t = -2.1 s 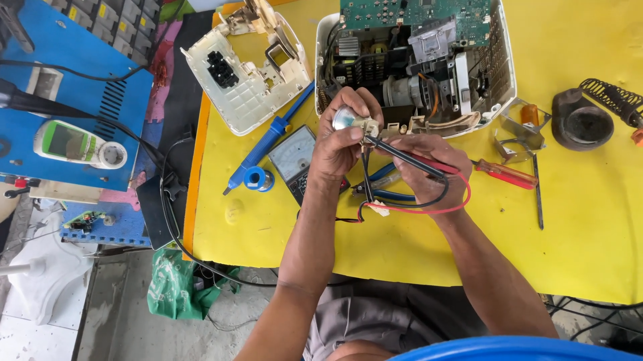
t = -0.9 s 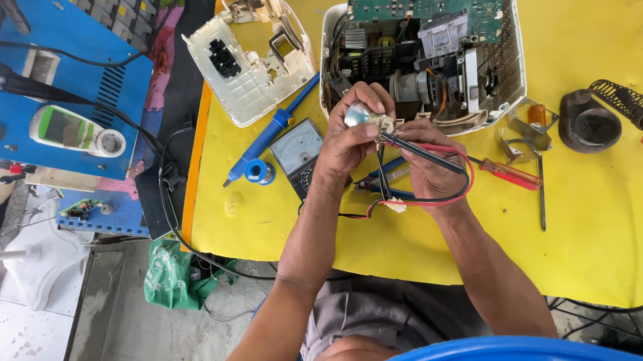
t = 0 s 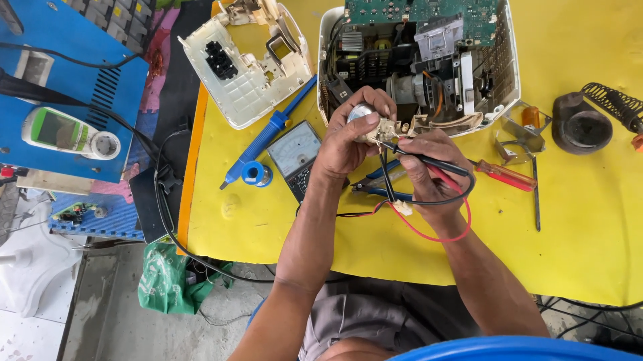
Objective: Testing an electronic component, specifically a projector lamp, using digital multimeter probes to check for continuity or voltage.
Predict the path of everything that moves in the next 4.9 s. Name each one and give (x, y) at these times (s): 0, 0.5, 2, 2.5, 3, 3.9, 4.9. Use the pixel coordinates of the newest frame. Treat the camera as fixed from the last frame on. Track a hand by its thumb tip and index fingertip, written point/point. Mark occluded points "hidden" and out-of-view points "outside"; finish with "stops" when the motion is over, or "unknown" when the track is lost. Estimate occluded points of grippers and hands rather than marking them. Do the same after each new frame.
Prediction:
silver reflector projector lamp: (371, 122) (373, 123) (354, 133) (354, 134) (357, 135) (371, 132) (382, 121)
red multimeter probe: (440, 175) (448, 170) (407, 184) (410, 181) (417, 181) (442, 153) (453, 148)
black multimeter probe: (427, 159) (438, 156) (369, 193) (372, 190) (378, 193) (410, 149) (437, 135)
left hand: (376, 115)/(386, 112) (382, 146)/(391, 115) (342, 151)/(365, 125) (345, 149)/(365, 124) (352, 152)/(370, 126) (391, 152)/(390, 123) (376, 132)/(390, 90)
right hand: (406, 154)/(406, 146) (415, 154)/(412, 145) (377, 177)/(379, 165) (382, 174)/(383, 165) (389, 170)/(389, 162) (406, 158)/(409, 137) (411, 139)/(409, 133)

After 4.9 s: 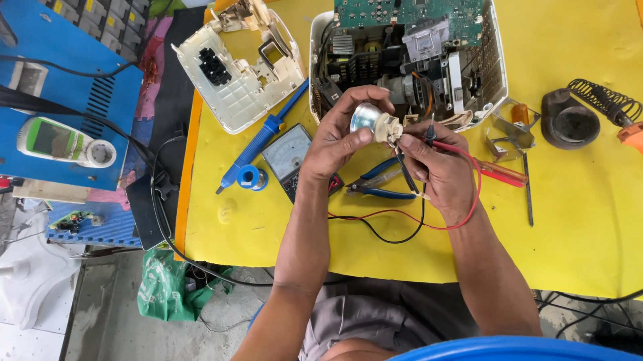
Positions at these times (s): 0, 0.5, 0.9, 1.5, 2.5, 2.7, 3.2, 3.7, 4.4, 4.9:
silver reflector projector lamp: (375, 122) (377, 126) (380, 126) (379, 113) (376, 109) (375, 109) (377, 114) stops
red multimeter probe: (446, 146) (448, 142) (452, 143) (441, 148) (432, 149) (431, 150) (429, 147) (429, 147) (431, 155) (434, 154)
black multimeter probe: (430, 134) (432, 128) (434, 132) (430, 135) (422, 136) (421, 137) (419, 134) (417, 133) (419, 142) (423, 142)
left hand: (369, 132)/(381, 91) (381, 145)/(381, 103) (383, 148)/(383, 93) (373, 127)/(380, 82) (368, 118)/(379, 79) (366, 118)/(377, 81) (371, 125)/(381, 87) (373, 128)/(385, 92) (364, 130)/(379, 94) (367, 129)/(380, 93)

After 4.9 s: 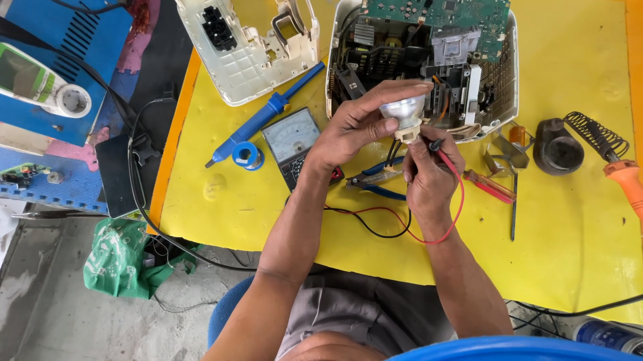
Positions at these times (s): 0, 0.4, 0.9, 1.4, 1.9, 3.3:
silver reflector projector lamp: (404, 114) (405, 108) (429, 103) (420, 101) (424, 111) (417, 113)
red multimeter probe: (445, 159) (445, 155) (461, 160) (449, 147) stops
black multimeter probe: (436, 145) (435, 142) (455, 144) (444, 154) (442, 156) (436, 159)
left hand: (400, 122)/(421, 88) (401, 116)/(420, 83) (414, 113)/(428, 76) (419, 117)/(421, 75) (417, 136)/(423, 82) (419, 142)/(425, 82)
right hand: (416, 141)/(417, 132) (413, 136)/(414, 129) (439, 133)/(440, 125) (421, 136)/(432, 116) stops

